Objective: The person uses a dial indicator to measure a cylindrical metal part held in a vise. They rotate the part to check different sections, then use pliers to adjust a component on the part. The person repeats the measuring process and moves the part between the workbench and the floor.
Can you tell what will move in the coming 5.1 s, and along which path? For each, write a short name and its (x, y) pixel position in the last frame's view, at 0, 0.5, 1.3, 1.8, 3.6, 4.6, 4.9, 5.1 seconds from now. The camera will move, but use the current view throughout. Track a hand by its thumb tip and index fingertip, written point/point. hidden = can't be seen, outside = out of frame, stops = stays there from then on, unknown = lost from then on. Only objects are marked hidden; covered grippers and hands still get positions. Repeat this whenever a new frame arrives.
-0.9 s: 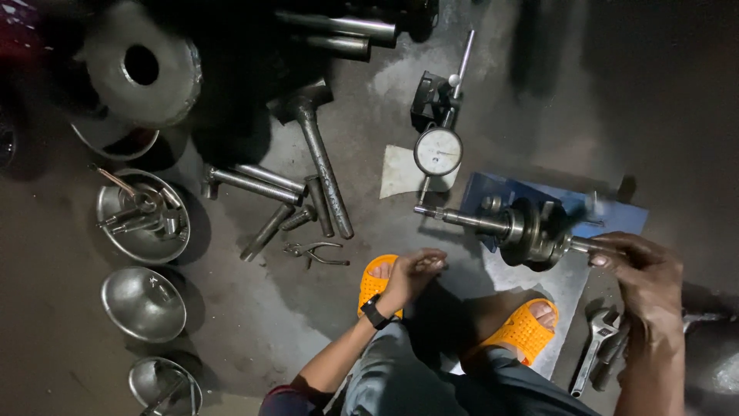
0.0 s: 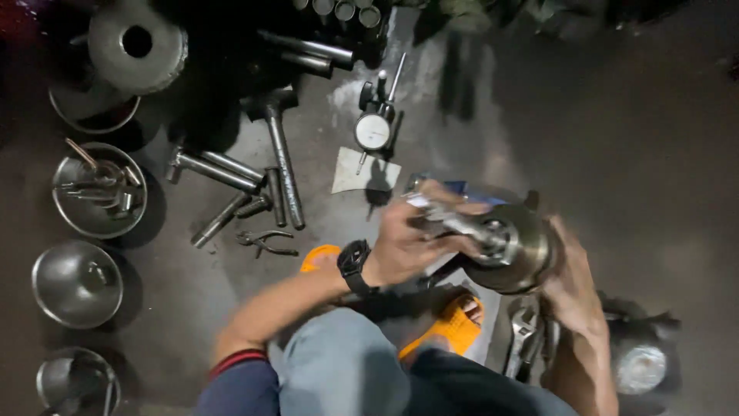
steel crankshaft assembly: (506, 246) (417, 190) (119, 130) (107, 107) (261, 181) (449, 217) (446, 213) (446, 211)
large metal-handled hammer: (278, 144) (278, 144) (270, 132) (170, 67) (280, 141) stops
left hand: (473, 253)/(475, 215) (323, 193)/(350, 177) (91, 132)/(110, 130) (71, 104)/(99, 104) unknown
right hand: (524, 265)/(518, 225) (485, 149)/(461, 142) (266, 119)/(279, 97) (174, 58)/(181, 72) (318, 184)/(313, 172) (481, 240)/(486, 221) (477, 235)/(483, 216) (475, 231)/(481, 213)

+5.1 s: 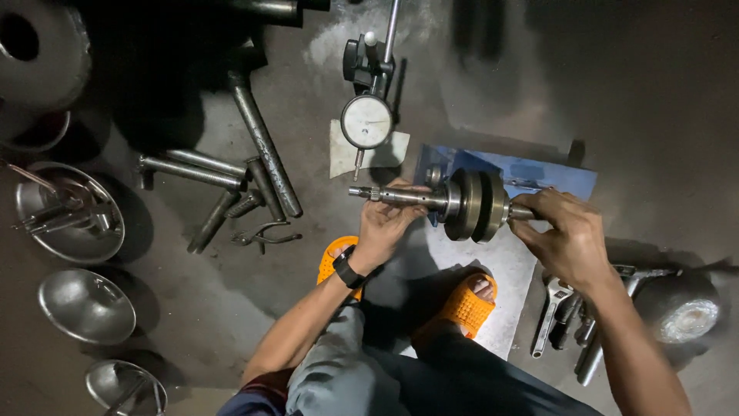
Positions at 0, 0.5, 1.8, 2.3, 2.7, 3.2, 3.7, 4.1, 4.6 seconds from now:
left hand: (420, 209)/(423, 192) (414, 217)/(406, 191) (396, 257)/(402, 249) (398, 256)/(404, 248) (396, 254)/(403, 248) (338, 144)/(329, 121) (360, 92)/(355, 35) (355, 95)/(353, 36) (356, 97)/(355, 37)
right hand: (513, 224)/(519, 202) (538, 218)/(536, 200) (534, 221)/(534, 216) (534, 228)/(537, 211) (539, 215)/(529, 225) (532, 220)/(530, 206) (558, 219)/(535, 206) (542, 221)/(532, 208) (539, 224)/(541, 212)

